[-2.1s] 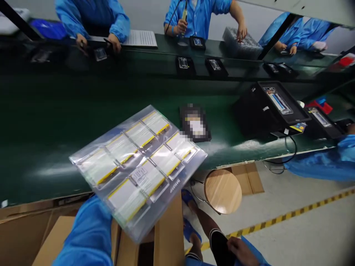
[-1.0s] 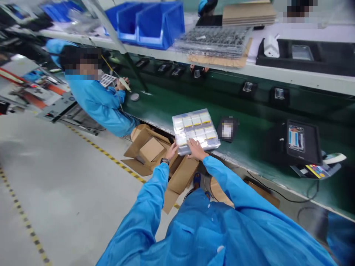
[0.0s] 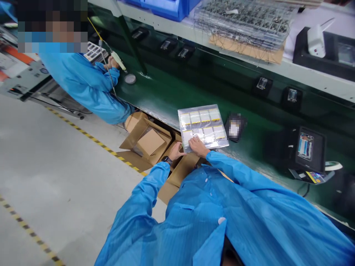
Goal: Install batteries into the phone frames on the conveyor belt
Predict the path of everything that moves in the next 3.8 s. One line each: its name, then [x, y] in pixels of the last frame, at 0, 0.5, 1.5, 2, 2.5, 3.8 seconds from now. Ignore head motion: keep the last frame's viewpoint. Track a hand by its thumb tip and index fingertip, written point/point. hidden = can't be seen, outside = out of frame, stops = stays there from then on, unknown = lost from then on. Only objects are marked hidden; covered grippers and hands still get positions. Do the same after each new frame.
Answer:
stack of clear battery trays: [202, 128] [203, 128] [204, 126] [205, 121] [204, 122] [204, 127]
left hand: [188, 154]/[182, 146] [188, 152]/[182, 150] [189, 153]/[185, 147] [191, 152]/[187, 144] [190, 151]/[188, 144] [188, 150]/[185, 153]
right hand: [194, 148]/[189, 142] [193, 140]/[193, 137] [193, 132]/[192, 128] [168, 135]/[170, 133] [159, 138]/[161, 136] [188, 152]/[188, 152]

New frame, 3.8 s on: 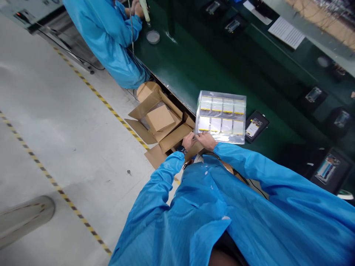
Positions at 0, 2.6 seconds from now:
pale tape strip: [197, 135] [216, 166]
left hand: [199, 136]/[195, 139] [193, 117]/[197, 119]
right hand: [199, 139]/[198, 138] [214, 175]/[215, 175]

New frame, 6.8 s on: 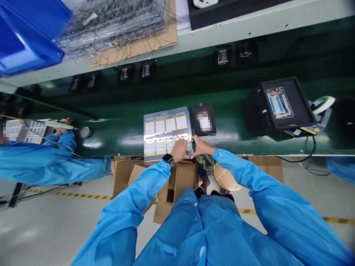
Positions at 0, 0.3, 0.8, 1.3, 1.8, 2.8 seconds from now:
pale tape strip: hidden hidden hidden [191, 156] [192, 154] [168, 160]
left hand: [190, 158]/[187, 146] [189, 158]/[188, 149] [187, 157]/[188, 155] [186, 158]/[189, 161] [191, 158]/[190, 156] [187, 168]/[185, 162]
right hand: [190, 160]/[190, 142] [190, 159]/[191, 146] [190, 158]/[193, 153] [191, 158]/[192, 158] [192, 158]/[192, 150] [194, 159]/[193, 162]

